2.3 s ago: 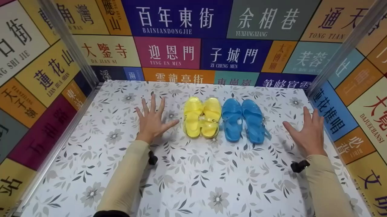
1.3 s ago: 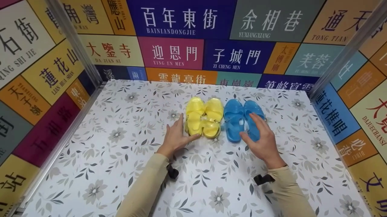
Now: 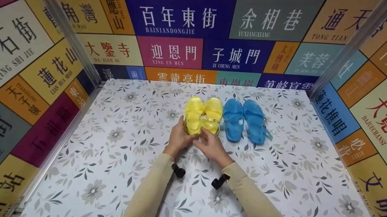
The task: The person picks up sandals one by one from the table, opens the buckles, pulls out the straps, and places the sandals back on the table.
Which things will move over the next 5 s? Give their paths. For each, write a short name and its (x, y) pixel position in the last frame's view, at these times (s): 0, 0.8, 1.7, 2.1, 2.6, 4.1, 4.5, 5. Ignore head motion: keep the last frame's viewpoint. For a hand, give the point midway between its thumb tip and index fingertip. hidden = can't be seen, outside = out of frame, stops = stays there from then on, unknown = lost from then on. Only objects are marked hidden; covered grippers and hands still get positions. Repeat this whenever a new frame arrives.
yellow plastic sandal: (193, 116) (194, 117) (193, 117) (193, 119) (192, 124) (192, 133) stops
left hand: (194, 122) (196, 123) (196, 125) (195, 129) (195, 132) (187, 137) stops
right hand: (202, 131) (198, 131) (201, 134) (199, 135) (199, 139) (206, 134) (191, 125) (186, 131)

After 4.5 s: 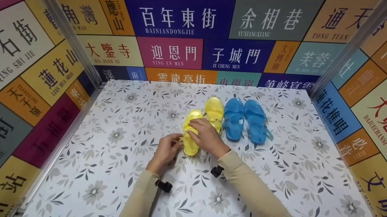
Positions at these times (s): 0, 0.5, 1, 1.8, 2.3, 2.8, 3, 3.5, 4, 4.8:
right hand: (191, 125) (187, 131) (187, 131) (189, 134) stops

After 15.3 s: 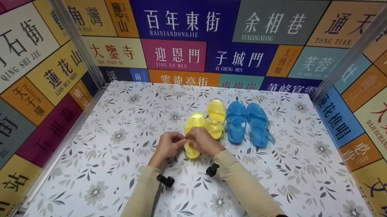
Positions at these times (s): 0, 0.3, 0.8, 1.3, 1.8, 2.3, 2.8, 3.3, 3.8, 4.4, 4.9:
left hand: (190, 137) (190, 138) (190, 137) (190, 137) (189, 136) (190, 136) (190, 136) (190, 136) (190, 133) (191, 131) (189, 129)
right hand: (191, 137) (191, 137) (192, 137) (192, 137) (192, 136) (192, 137) (192, 137) (192, 137) (190, 135) (187, 132) (184, 125)

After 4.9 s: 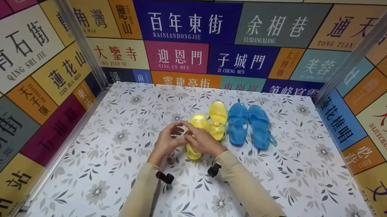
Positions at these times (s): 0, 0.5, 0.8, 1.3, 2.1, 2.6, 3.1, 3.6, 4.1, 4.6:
right hand: (186, 126) (192, 132) (193, 132) (193, 134) (194, 133) (193, 133) (193, 133) (196, 133) (192, 133) (193, 134)

